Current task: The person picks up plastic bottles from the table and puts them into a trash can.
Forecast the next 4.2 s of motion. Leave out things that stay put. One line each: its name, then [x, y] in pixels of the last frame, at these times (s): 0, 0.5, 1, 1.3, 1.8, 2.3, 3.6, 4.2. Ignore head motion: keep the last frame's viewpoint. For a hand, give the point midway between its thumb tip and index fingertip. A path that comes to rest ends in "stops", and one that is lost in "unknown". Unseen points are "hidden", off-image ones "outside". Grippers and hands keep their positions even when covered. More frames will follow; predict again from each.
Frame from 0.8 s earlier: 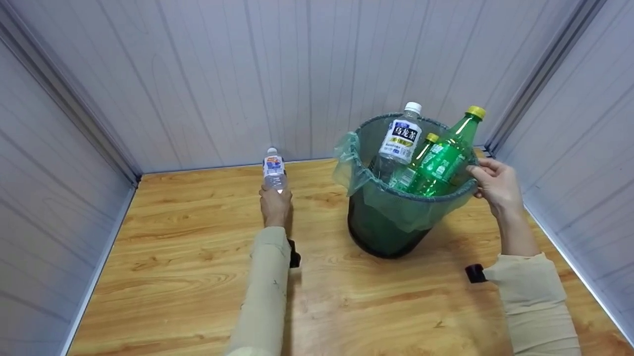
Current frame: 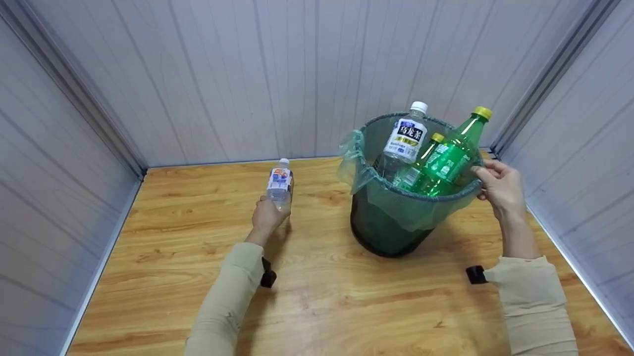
clear plastic bottle with blue and orange label: [280, 184] [287, 203] [287, 216] [289, 216] [291, 212] [291, 211] [308, 171] [367, 129]
left hand: [275, 204] [275, 227] [268, 236] [273, 229] [286, 215] [288, 216] [302, 169] [361, 131]

